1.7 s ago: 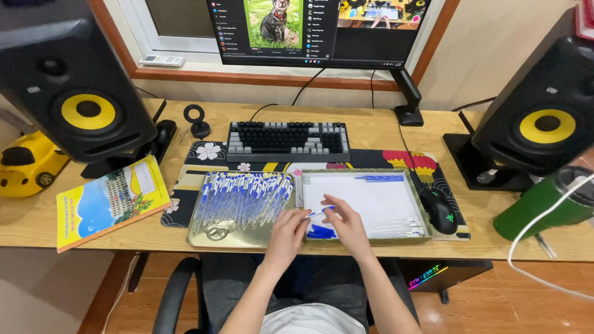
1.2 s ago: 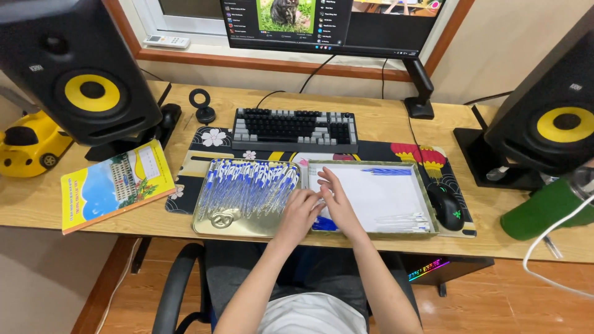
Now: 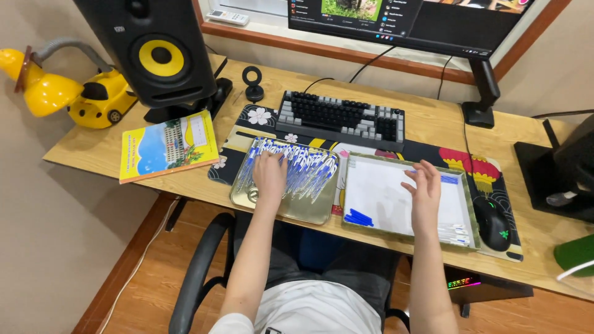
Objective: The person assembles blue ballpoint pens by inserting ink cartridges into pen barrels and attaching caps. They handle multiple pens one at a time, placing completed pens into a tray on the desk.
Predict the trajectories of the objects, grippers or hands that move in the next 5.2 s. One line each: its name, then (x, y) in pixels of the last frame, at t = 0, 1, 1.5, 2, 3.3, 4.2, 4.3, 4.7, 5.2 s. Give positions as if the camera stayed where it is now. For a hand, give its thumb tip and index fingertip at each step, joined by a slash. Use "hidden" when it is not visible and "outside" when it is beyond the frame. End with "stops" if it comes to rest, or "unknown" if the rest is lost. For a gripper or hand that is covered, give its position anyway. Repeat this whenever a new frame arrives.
clear pen barrel with white clip: hidden hidden hidden (330, 204) (344, 183) (345, 185) (346, 184) (339, 188) (340, 187)
left hand: (285, 161)/(282, 157) (345, 197)/(347, 193) (348, 194)/(350, 192) (330, 181)/(337, 186) (350, 191)/(351, 186) (346, 194)/(344, 185) stops
right hand: (422, 171)/(423, 161) (400, 209)/(403, 211) (413, 219)/(411, 214) (354, 179)/(351, 171) (360, 187)/(353, 174) (370, 179)/(375, 165) (369, 180)/(373, 166) (371, 177)/(371, 163) (429, 179)/(428, 177)

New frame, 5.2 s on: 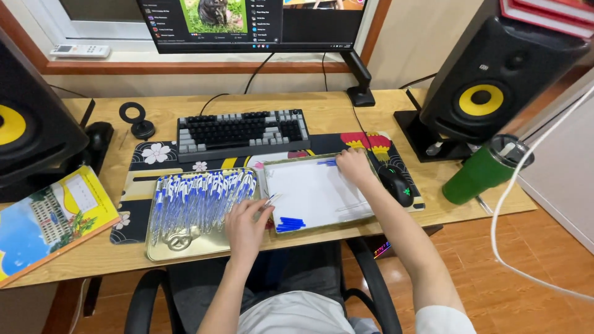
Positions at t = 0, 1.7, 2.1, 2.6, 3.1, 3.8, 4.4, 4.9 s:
clear pen barrel with white clip: (265, 202) (264, 211) (264, 211) (268, 217) (271, 217) (260, 214) (263, 217) (262, 220)
thin blue ink cartridge: hidden hidden hidden (315, 182) (306, 192) hidden hidden hidden
right hand: (342, 164)/(341, 162) (474, 245)/(472, 235) (515, 298)/(500, 265) (313, 181)/(308, 179) (308, 185)/(306, 185) (291, 221)/(289, 218) (295, 192)/(300, 185) (286, 197)/(292, 192)

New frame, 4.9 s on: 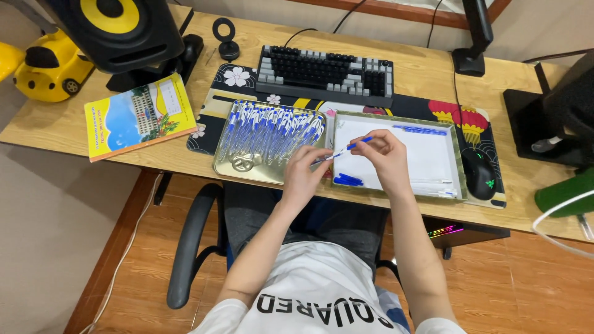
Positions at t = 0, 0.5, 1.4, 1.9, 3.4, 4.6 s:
clear pen barrel with white clip: (324, 160) (329, 158) (337, 166) (339, 165) hidden hidden
blue pen cap: (359, 143) (356, 150) (353, 163) (360, 161) hidden hidden
left hand: (329, 162)/(332, 153) (332, 163)/(335, 155) (341, 168)/(338, 158) (340, 169)/(336, 160) (262, 133)/(261, 128) (329, 161)/(331, 156)
right hand: (356, 143)/(364, 139) (375, 131)/(372, 117) (370, 143)/(369, 119) (374, 145)/(373, 117) (424, 167)/(421, 166) (381, 151)/(376, 143)

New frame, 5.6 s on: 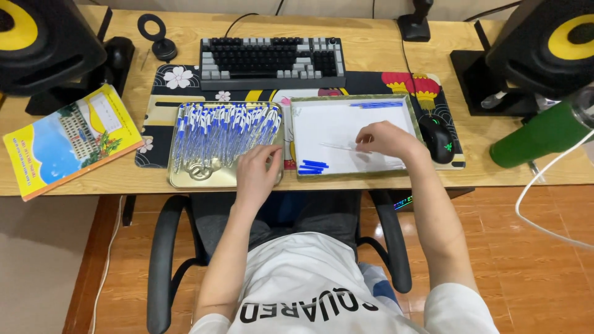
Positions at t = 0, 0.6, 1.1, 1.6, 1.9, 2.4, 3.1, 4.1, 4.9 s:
clear pen barrel with white clip: hidden hidden (370, 144) (347, 129) (343, 130) (292, 135) (253, 147) (311, 157) (296, 153)
left hand: (279, 153)/(283, 149) (286, 156)/(290, 152) (289, 156)/(293, 152) (312, 162)/(314, 153) (311, 157)/(313, 146) (295, 153)/(295, 146) (260, 146)/(262, 137) (307, 175)/(308, 153) (298, 162)/(296, 146)
right hand: (359, 149)/(358, 145) (374, 165)/(371, 160) (367, 136)/(363, 128) (373, 111)/(374, 103) (364, 112)/(366, 104) (305, 113)/(298, 110) (298, 133)/(296, 126) (323, 144)/(316, 131) (378, 105)/(379, 103)

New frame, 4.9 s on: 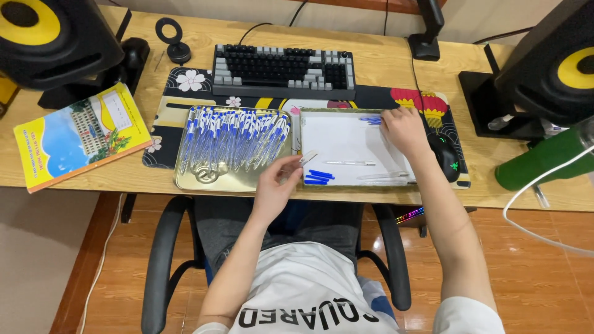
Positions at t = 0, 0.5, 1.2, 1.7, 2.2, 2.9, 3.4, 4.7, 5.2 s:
clear pen barrel with white clip: (301, 162) (285, 167) (288, 169) (290, 170) (292, 168) (293, 166) (307, 171) (295, 166) (282, 166)
thin blue ink cartridge: hidden (359, 136) (316, 156) hidden hidden hidden hidden hidden hidden
blue pen cap: hidden hidden hidden hidden (331, 150) (324, 156) (326, 167) (316, 162) (302, 160)
left hand: (302, 171)/(301, 155) (296, 167)/(290, 161) (296, 171)/(292, 164) (301, 171)/(296, 164) (299, 171)/(298, 160) (296, 169)/(297, 160) (305, 176)/(308, 168) (298, 172)/(293, 166) (281, 170)/(278, 165)
right hand: (383, 119)/(385, 117) (351, 144)/(350, 141) (320, 164)/(315, 157) (317, 173)/(315, 169) (328, 154)/(331, 144) (317, 161)/(319, 154) (328, 152)/(324, 128) (352, 153)/(343, 132) (354, 154)/(349, 129)

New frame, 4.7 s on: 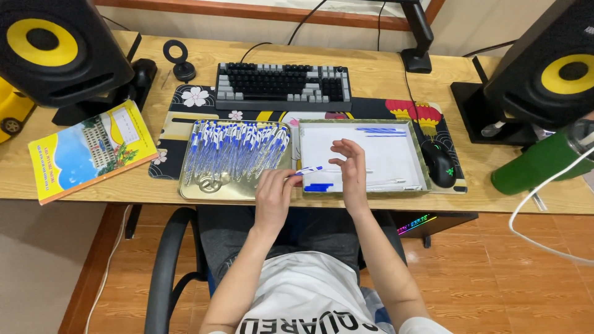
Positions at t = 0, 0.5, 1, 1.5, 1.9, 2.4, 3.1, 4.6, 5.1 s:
clear pen barrel with white clip: (297, 173) (285, 174) hidden hidden hidden hidden hidden hidden hidden
blue pen cap: (317, 168) (304, 167) hidden hidden hidden hidden hidden hidden hidden
clear pen barrel with white clip: hidden (334, 173) (334, 173) (344, 168) (306, 165) (270, 167) (284, 166) (288, 169) (288, 175)
left hand: (300, 178)/(296, 173) (284, 177)/(281, 172) (202, 139)/(193, 144) (250, 166)/(251, 167) (308, 171)/(305, 157) (275, 172)/(272, 166) (286, 174)/(287, 166) (292, 176)/(292, 166) (293, 179)/(295, 169)
right hand: (351, 159)/(342, 140) (354, 160)/(348, 137) (367, 150)/(366, 141) (362, 172)/(360, 164) (315, 171)/(308, 161) (320, 140)/(305, 131) (315, 133)/(315, 129) (346, 149)/(343, 140) (328, 154)/(325, 151)

